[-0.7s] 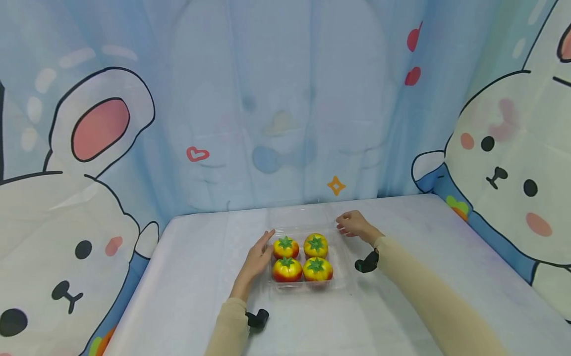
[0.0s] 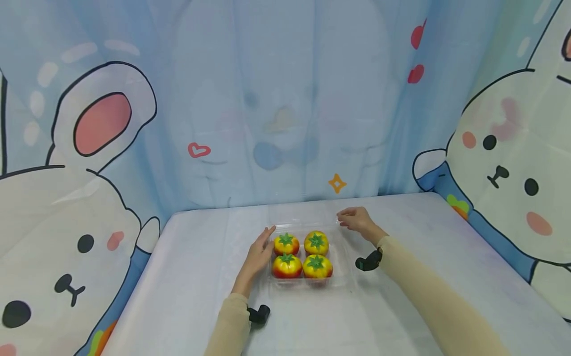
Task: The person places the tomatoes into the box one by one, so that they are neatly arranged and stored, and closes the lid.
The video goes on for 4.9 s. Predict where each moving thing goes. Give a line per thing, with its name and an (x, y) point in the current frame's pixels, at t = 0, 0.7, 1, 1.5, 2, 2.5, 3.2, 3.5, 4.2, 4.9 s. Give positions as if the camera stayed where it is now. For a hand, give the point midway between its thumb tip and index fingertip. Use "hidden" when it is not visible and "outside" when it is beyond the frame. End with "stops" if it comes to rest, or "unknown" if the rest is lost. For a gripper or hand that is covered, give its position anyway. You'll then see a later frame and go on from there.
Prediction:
clear plastic hinged box lid: (302, 206) (302, 198) (304, 197) (304, 199) (305, 198) (303, 198) (303, 202) (303, 204) (305, 214) (307, 221)
right hand: (353, 215) (355, 214) (356, 215) (357, 215) (357, 213) (360, 208) (362, 210) (363, 210) (359, 216) (367, 217)

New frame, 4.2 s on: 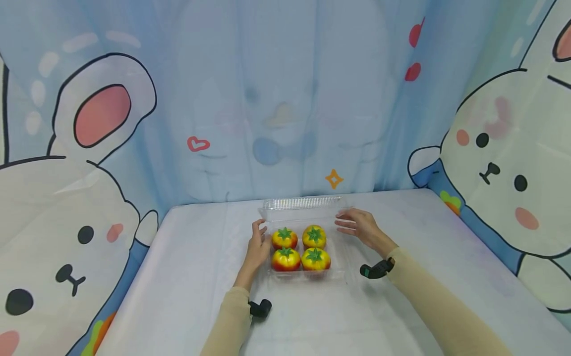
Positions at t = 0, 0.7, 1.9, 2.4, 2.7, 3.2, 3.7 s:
clear plastic hinged box lid: (303, 208) (304, 215) (306, 225) (306, 231) (306, 233) (307, 238) (307, 242)
right hand: (356, 211) (363, 212) (358, 214) (361, 221) (363, 226) (365, 240) (365, 247)

